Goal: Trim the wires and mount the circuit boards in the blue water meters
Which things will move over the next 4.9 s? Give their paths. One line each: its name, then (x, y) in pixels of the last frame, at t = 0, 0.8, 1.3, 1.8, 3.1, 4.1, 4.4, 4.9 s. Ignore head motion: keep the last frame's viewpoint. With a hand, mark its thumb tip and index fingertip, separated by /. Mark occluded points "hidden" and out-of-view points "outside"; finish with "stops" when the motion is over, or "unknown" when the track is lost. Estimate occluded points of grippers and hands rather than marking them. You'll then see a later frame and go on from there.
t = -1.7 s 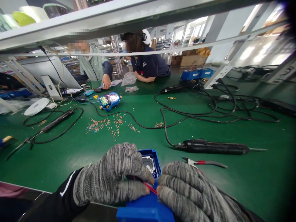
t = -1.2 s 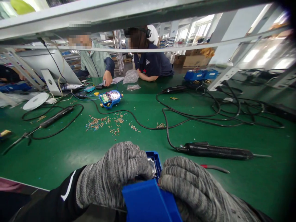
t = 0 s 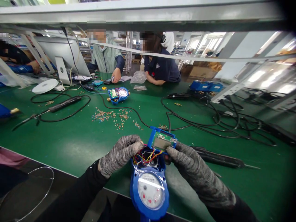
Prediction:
blue water meter body with round dial: (149, 184) (149, 184) (150, 185) (153, 187) (157, 190) (153, 189) (155, 189) (156, 192)
left hand: (143, 144)/(142, 146) (141, 143)/(141, 140) (134, 141)/(141, 138) (145, 162)/(145, 157) (152, 166)/(156, 159) (138, 163)/(141, 159) (146, 173)/(151, 163) (159, 168)/(161, 166)
right hand: (168, 151)/(158, 141) (170, 149)/(160, 147) (168, 150)/(157, 141) (168, 148)/(159, 144) (167, 146)/(156, 138) (173, 156)/(166, 149) (173, 157)/(163, 147) (172, 152)/(163, 145)

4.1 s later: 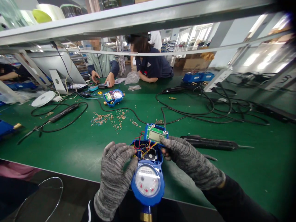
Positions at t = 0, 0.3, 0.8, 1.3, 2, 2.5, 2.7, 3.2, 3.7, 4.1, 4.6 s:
blue water meter body with round dial: (148, 175) (150, 175) (151, 177) (149, 176) (152, 180) (152, 179) (154, 177) stops
left hand: (134, 155)/(136, 151) (141, 163)/(146, 154) (153, 158)/(155, 155) (149, 150)/(153, 150) (154, 145)/(150, 128) (152, 143)/(148, 129) (150, 145)/(147, 143) (149, 147)/(149, 146) (147, 145)/(148, 147) (146, 144)/(146, 146) (144, 144)/(145, 145)
right hand: (162, 144)/(156, 139) (162, 145)/(154, 138) (162, 141)/(154, 136) (162, 150)/(155, 142) (164, 141)/(158, 146) (165, 141)/(157, 143) (165, 142)/(157, 141) (165, 143)/(162, 147) (162, 144)/(159, 143) (159, 144)/(157, 139) (159, 144)/(157, 141)

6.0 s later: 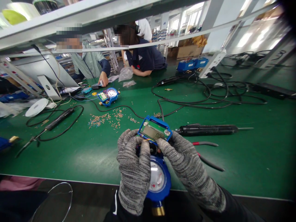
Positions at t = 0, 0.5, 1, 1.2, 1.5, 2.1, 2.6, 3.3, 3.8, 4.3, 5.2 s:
blue water meter body with round dial: (156, 175) (161, 176) (153, 170) (154, 171) (154, 169) (151, 170) (153, 169) (155, 169) (154, 168) (154, 169) (152, 170)
LCD circuit board in blue holder: (155, 131) (152, 131) (152, 132) (151, 132) (152, 132) (149, 134) (150, 131) (152, 131) (151, 132) (154, 135) (148, 134)
left hand: (143, 142)/(143, 141) (149, 147)/(149, 147) (138, 144)/(130, 123) (143, 146)/(141, 121) (146, 145)/(140, 119) (149, 150)/(160, 133) (149, 143)/(154, 130) (147, 140)/(152, 133) (148, 146)/(142, 146) (148, 151)/(149, 149) (135, 139)/(136, 132)
right hand: (159, 139)/(157, 138) (155, 139)/(156, 140) (158, 136)/(157, 144) (157, 136)/(159, 148) (157, 134)/(156, 143) (155, 136)/(147, 134) (156, 133)/(160, 144) (159, 135)/(166, 144) (158, 135)/(169, 146) (163, 139)/(162, 144) (155, 137)/(163, 146)

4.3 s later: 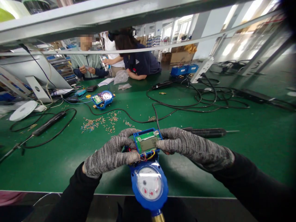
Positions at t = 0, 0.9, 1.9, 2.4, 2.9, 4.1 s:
LCD circuit board in blue holder: (148, 141) (142, 140) stops
red-handled wire cutters: (199, 148) (199, 148) (199, 148) (192, 155) (179, 189) (172, 145)
left hand: (142, 158)/(143, 156) (129, 145)/(130, 138) (137, 144)/(144, 144) (135, 142)/(138, 148) (139, 141)/(144, 142) (143, 140)/(148, 141)
right hand: (156, 146)/(156, 151) (149, 144)/(158, 152) (170, 139)/(165, 135) (200, 161)/(191, 148) (177, 187)/(164, 171) (181, 144)/(169, 131)

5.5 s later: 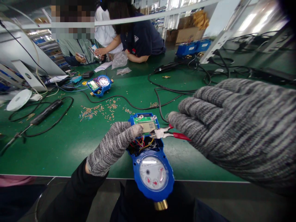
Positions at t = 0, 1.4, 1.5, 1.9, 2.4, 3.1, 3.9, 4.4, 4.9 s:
blue water meter body with round dial: hidden (152, 167) (152, 167) (152, 167) (151, 168) (154, 168) (153, 170) (144, 176) (143, 176)
LCD circuit board in blue holder: hidden (145, 124) (145, 124) (145, 124) (146, 128) (148, 126) (147, 125) (140, 127) (138, 126)
red-handled wire cutters: (175, 131) (178, 132) (177, 132) (178, 132) (177, 132) (177, 145) (175, 162) (163, 153) hidden
right hand: (188, 127)/(170, 122) (182, 126)/(173, 121) (182, 128)/(173, 120) (183, 128)/(174, 121) (177, 131)/(170, 128) unknown

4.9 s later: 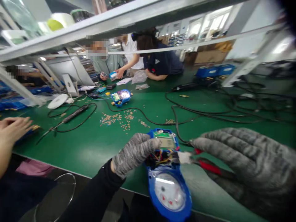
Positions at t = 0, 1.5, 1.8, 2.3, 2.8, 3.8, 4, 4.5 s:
blue water meter body with round dial: (168, 186) (176, 183) (177, 182) (176, 182) (178, 182) stops
LCD circuit board in blue holder: (164, 141) (167, 139) (168, 140) (170, 142) (170, 142) (170, 142) stops
red-handled wire cutters: hidden (190, 152) (199, 155) (203, 154) (204, 155) (234, 157) (225, 164) (203, 160)
left hand: (169, 142)/(173, 153) (167, 140)/(171, 149) (167, 143)/(167, 150) (170, 144)/(177, 143) (170, 143)/(178, 142) (169, 144)/(174, 143) (169, 146)/(177, 145) (172, 147)/(179, 155)

